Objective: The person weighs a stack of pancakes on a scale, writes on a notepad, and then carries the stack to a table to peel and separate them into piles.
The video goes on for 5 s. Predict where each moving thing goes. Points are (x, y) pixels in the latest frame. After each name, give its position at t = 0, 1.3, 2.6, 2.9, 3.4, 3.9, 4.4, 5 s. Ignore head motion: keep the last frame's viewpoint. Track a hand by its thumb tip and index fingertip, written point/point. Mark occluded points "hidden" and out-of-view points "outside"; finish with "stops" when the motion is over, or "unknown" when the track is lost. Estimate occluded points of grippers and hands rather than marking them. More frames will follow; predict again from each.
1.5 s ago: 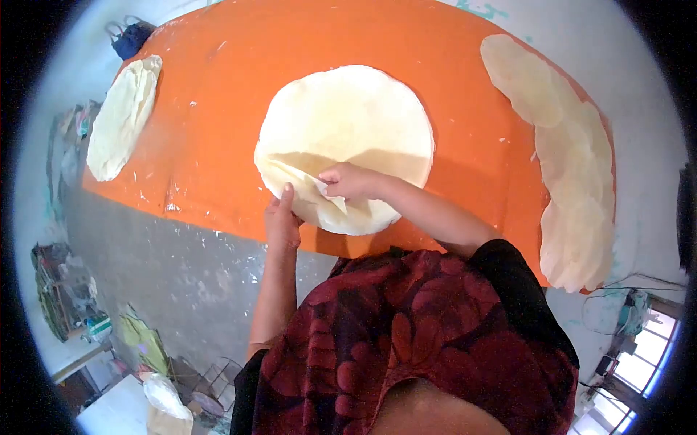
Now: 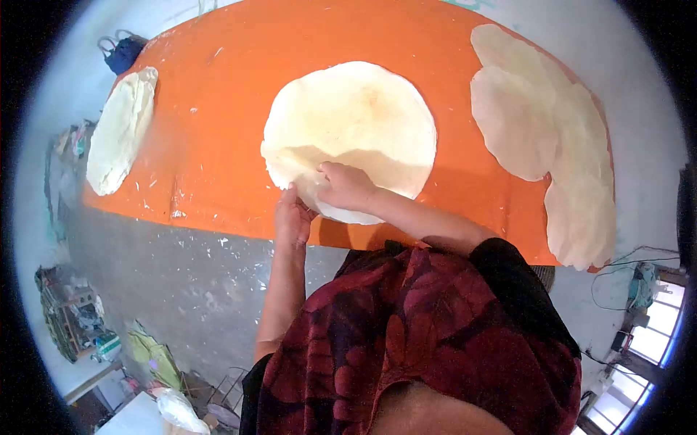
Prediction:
stack of round pancakes: (351, 141) (351, 141) (351, 141) (351, 141) (351, 143) (319, 140) (283, 148) (283, 148)
thin round pancake: (351, 139) (526, 201) (548, 209) stops
thin round pancake: hidden (353, 141) (394, 10) outside (472, 32) stops
thin round pancake: hidden hidden (347, 149) (347, 149) (349, 147) (323, 142) (273, 145) (280, 130)
left hand: (290, 184)/(303, 177) (291, 187)/(297, 185) (272, 174)/(275, 176) (281, 170)/(277, 172) (282, 166)/(279, 169) (246, 154)/(249, 153) (201, 170)/(220, 164) (218, 182)/(225, 174)
right hand: (321, 192)/(325, 175) (540, 265)/(542, 262) outside (510, 40)/(510, 39) (447, 104)/(447, 110) (400, 133)/(404, 134) (234, 199)/(239, 167) (259, 164)/(263, 165)

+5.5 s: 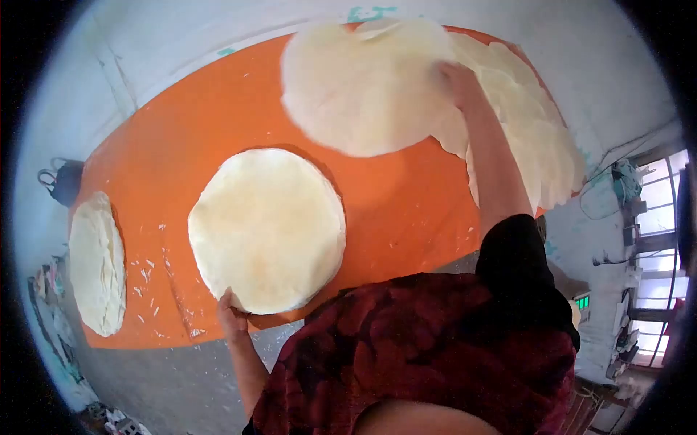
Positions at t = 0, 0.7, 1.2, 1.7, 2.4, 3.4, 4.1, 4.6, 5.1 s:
thin round pancake: (368, 87) (412, 93) (412, 93) (412, 93) (412, 93) hidden hidden hidden hidden
thin round pancake: (267, 231) (267, 231) (265, 227) (268, 220) (367, 145) (401, 125) (414, 99) stops
thin round pancake: hidden hidden hidden hidden (267, 233) (267, 233) (269, 244) (283, 240) (281, 240)
left hand: (226, 291)/(233, 283) (221, 299)/(228, 288) (226, 295)/(229, 288) (224, 295)/(228, 286) (234, 293)/(236, 281) (216, 297)/(204, 292) (218, 283)/(221, 275) (249, 295)/(248, 290) (238, 272)/(225, 257)
right hand: (439, 83)/(436, 68) (265, 273)/(261, 255) (252, 314)/(236, 287) (251, 290)/(258, 289) (447, 148)/(442, 150) (363, 116)/(369, 114) (271, 308)/(269, 285) (233, 257)/(241, 249) (233, 250)/(233, 257)

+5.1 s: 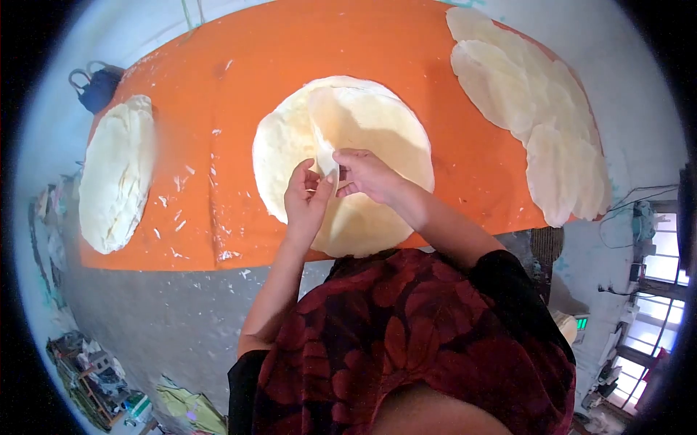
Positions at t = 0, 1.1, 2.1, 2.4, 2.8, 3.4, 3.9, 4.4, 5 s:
thin round pancake: (368, 165) (374, 166) (510, 185) (522, 189) (571, 156) (539, 179) stops
thin round pancake: (300, 158) (305, 166) (343, 176) (343, 176) (343, 176) (343, 176) (343, 176) (319, 193) (370, 141)
left hand: (330, 179)/(315, 162) (263, 173)/(267, 171) (261, 186)/(237, 186) (479, 239)/(475, 247) (501, 184)/(514, 200) (462, 207)/(465, 212) (381, 241)/(387, 244) (271, 264)/(274, 263) (289, 187)/(290, 189)
right hand: (335, 153)/(327, 164) (412, 147)/(402, 151) (545, 217)/(541, 217) (558, 201)/(556, 201) (617, 150)/(616, 151) (554, 221)/(554, 221) (531, 201)/(531, 196) (333, 167)/(337, 151) (426, 72)/(425, 71)

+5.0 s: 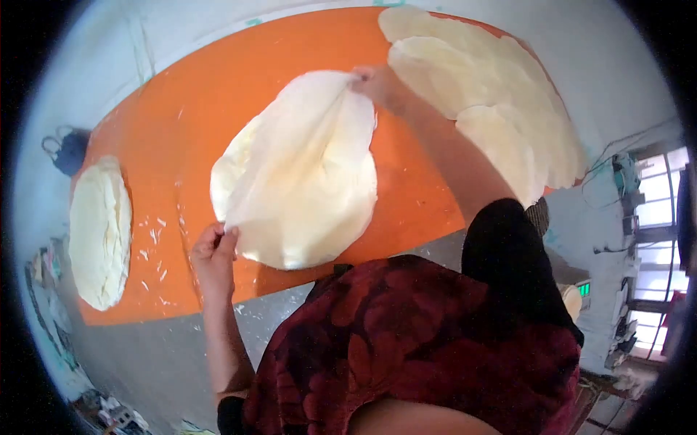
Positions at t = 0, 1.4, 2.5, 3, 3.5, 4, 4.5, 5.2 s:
stack of round pancakes: (294, 190) (293, 187) (256, 200) stops
thin round pancake: (305, 169) (421, 124) (421, 124) (421, 124) (421, 124) hidden hidden hidden
thin round pancake: hidden (289, 187) (273, 191) (273, 152) (392, 62) (379, 85) stops
thin round pancake: hidden hidden hidden hidden (253, 196) (243, 200) (239, 201) (334, 30)
left hand: (233, 230)/(235, 231) (241, 242)/(238, 245) (238, 232)/(245, 223) (211, 212)/(213, 203) (201, 255)/(205, 243) (200, 253)/(211, 239) (210, 250)/(215, 240) (221, 259)/(228, 251)
right hand: (349, 86)/(349, 84) (367, 169)/(375, 161) (274, 242)/(274, 237) (282, 129)/(284, 131) (453, 49)/(457, 51) (236, 221)/(233, 202) (232, 241)/(230, 238) outside

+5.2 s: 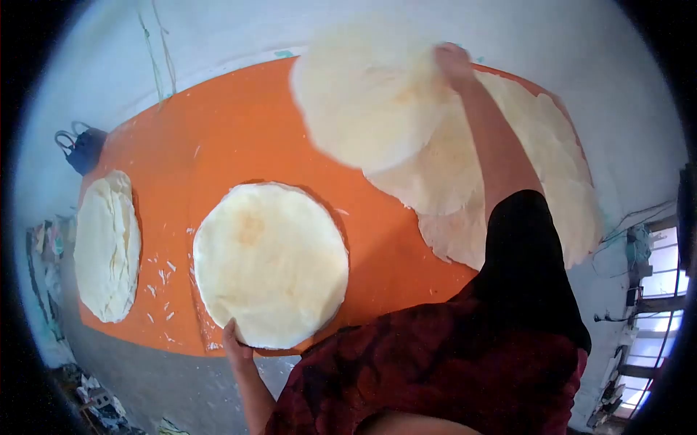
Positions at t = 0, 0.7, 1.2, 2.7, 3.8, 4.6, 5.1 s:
thin round pancake: (370, 92) (327, 98) stops
thin round pancake: (270, 264) (270, 264) (260, 268) (379, 99) stops
thin round pancake: hidden hidden hidden (270, 263) (257, 270) (397, 204) (371, 122)
left hand: (231, 321)/(237, 311) (224, 332)/(231, 315) (222, 330)/(227, 318) (233, 321)/(237, 312) (240, 328)/(235, 314) (223, 331)/(209, 319) (218, 328)/(217, 320)
right hand: (428, 52)/(435, 48) (256, 303)/(252, 284) (249, 350)/(233, 326) (360, 112)/(369, 96) (249, 319)/(253, 312) (414, 159)/(416, 157) (444, 137)/(447, 143)

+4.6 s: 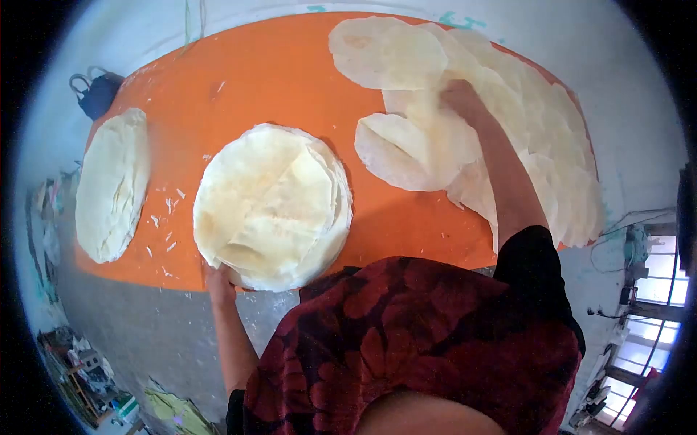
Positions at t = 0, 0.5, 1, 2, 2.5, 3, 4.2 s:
thin round pancake: (419, 141) (399, 70) (381, 122) stops
thin round pancake: (270, 207) (270, 201) (271, 202) (270, 205) (278, 190) (430, 166) (426, 153)
thin round pancake: hidden hidden hidden hidden hidden (274, 209) (476, 230)
left hand: (228, 256)/(214, 245) (223, 253)/(223, 245) (220, 239)/(213, 227) (200, 243)/(211, 243) (213, 253)/(217, 255) (216, 246)/(219, 248) (483, 274)/(484, 267)
right hand: (440, 97)/(441, 98) (466, 90)/(468, 96) (395, 173)/(397, 154) (225, 271)/(225, 241) (255, 200)/(254, 201) (495, 201)/(491, 201) (507, 277)/(498, 277)

